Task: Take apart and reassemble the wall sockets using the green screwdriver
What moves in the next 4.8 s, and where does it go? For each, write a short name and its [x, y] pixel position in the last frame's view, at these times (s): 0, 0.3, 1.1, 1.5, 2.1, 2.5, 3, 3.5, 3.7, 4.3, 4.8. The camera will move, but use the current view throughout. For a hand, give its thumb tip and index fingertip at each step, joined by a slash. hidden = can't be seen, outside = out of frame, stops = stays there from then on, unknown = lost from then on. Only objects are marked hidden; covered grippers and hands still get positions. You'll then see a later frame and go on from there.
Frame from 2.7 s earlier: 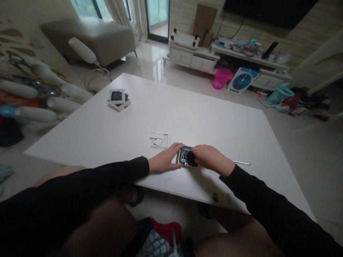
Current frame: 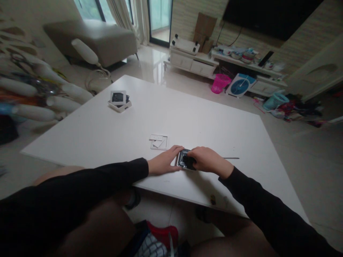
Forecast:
green screwdriver: [189, 161] [194, 156] [201, 154] [200, 154] [200, 155] [199, 154] stops
left hand: [181, 170]/[187, 150] [181, 170]/[187, 150] [181, 171]/[188, 152] [178, 172]/[188, 156] [174, 165]/[181, 161] [174, 163]/[179, 158] [175, 167]/[180, 161] [171, 164]/[183, 160] [173, 165]/[182, 161] [174, 166]/[182, 162] [178, 167]/[185, 152]
right hand: [195, 161]/[191, 161] [197, 157]/[194, 157] [205, 155]/[202, 157] [202, 157]/[200, 157] [200, 158]/[199, 158] [200, 159]/[198, 158] [199, 159]/[197, 158] [199, 159]/[197, 158] [199, 159]/[197, 158] [199, 159]/[197, 157] [199, 157]/[198, 155]

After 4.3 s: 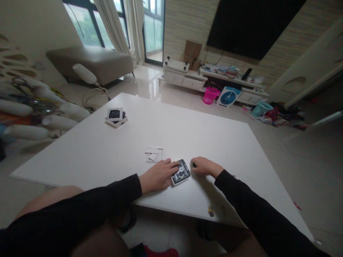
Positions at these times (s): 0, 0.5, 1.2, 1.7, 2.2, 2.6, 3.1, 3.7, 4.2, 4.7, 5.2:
green screwdriver: [194, 164] [195, 163] [223, 157] [216, 163] [211, 162] [212, 163] [210, 165] [207, 166] [205, 165] stops
left hand: [170, 179]/[178, 174] [175, 179]/[180, 164] [174, 181]/[179, 162] [177, 186]/[183, 165] stops
right hand: [195, 169]/[193, 168] [195, 168]/[194, 165] [218, 161]/[224, 149] [214, 165]/[225, 154] [210, 167]/[219, 155] [209, 168]/[219, 156] [207, 169]/[218, 158] [208, 166]/[210, 163] [204, 164]/[199, 159] [203, 163]/[196, 160] [205, 164]/[195, 160]

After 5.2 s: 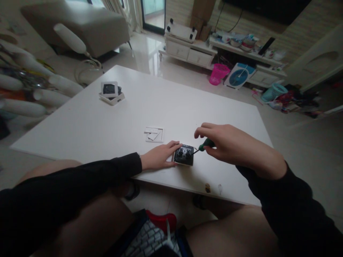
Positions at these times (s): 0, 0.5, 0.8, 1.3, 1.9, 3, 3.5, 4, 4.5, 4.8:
right hand: [207, 144]/[196, 140] [205, 146]/[194, 140] [203, 141]/[197, 137] [202, 146]/[196, 140] [202, 145]/[195, 140] [202, 137]/[198, 135] [203, 135]/[201, 135] [204, 141]/[198, 138] [199, 140]/[196, 140] [200, 135]/[199, 137]

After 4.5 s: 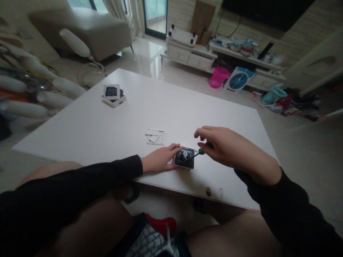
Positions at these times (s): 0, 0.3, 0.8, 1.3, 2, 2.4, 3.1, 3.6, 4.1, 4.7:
green screwdriver: [203, 150] [203, 149] [204, 150] [203, 149] [205, 148] [204, 147] [219, 143] [206, 154] [192, 158] [190, 155]
right hand: [200, 143]/[197, 143] [200, 139]/[200, 140] [203, 139]/[201, 139] [202, 140]/[200, 142] [202, 140]/[201, 141] [204, 142]/[200, 140] [215, 145]/[214, 135] [203, 157]/[201, 158] [194, 159]/[193, 157] [194, 158]/[194, 156]

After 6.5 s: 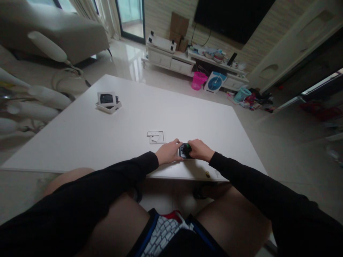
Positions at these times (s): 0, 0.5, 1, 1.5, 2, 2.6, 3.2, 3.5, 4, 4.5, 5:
green screwdriver: [188, 148] [187, 148] [195, 136] [198, 139] [199, 139] [202, 148] [198, 146] [197, 145] [198, 140] [196, 142] [197, 145]
black wall socket module: [184, 151] [183, 151] [186, 151] [186, 152] [186, 152] [190, 146] [188, 148] [187, 149] [187, 149] [186, 149] [185, 150]
left hand: [183, 160]/[183, 146] [182, 160]/[183, 147] [183, 160]/[184, 146] [182, 163]/[181, 148] [182, 161]/[183, 147] [186, 147]/[183, 144] [179, 161]/[181, 145] [180, 161]/[181, 145] [181, 161]/[182, 146] [181, 164]/[181, 146] [178, 167]/[178, 143]
right hand: [192, 151]/[189, 149] [191, 151]/[189, 148] [197, 141]/[195, 141] [196, 143]/[198, 142] [195, 142]/[197, 142] [193, 152]/[194, 150] [189, 150]/[192, 150] [188, 149]/[191, 149] [194, 144]/[194, 141] [195, 144]/[194, 144] [199, 149]/[197, 149]

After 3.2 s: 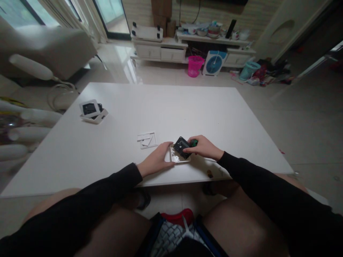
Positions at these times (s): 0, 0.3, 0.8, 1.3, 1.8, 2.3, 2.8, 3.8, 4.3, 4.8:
green screwdriver: [194, 143] [193, 142] [197, 135] [194, 137] [197, 141] [198, 142] [185, 160] [199, 146] [199, 149] [198, 150]
left hand: [175, 164]/[175, 145] [175, 164]/[175, 145] [176, 164]/[176, 146] [177, 167]/[175, 146] [175, 170]/[173, 143] [173, 165]/[175, 148] [171, 165]/[175, 151] [162, 153]/[164, 147] [150, 148]/[154, 136] [149, 149]/[153, 137]
right hand: [183, 150]/[188, 149] [183, 149]/[187, 148] [192, 141]/[192, 137] [194, 140]/[192, 141] [199, 145]/[197, 145] [197, 148]/[196, 148] [185, 164]/[183, 163] [196, 149]/[196, 149] [194, 151]/[197, 152] [196, 153]/[197, 154]

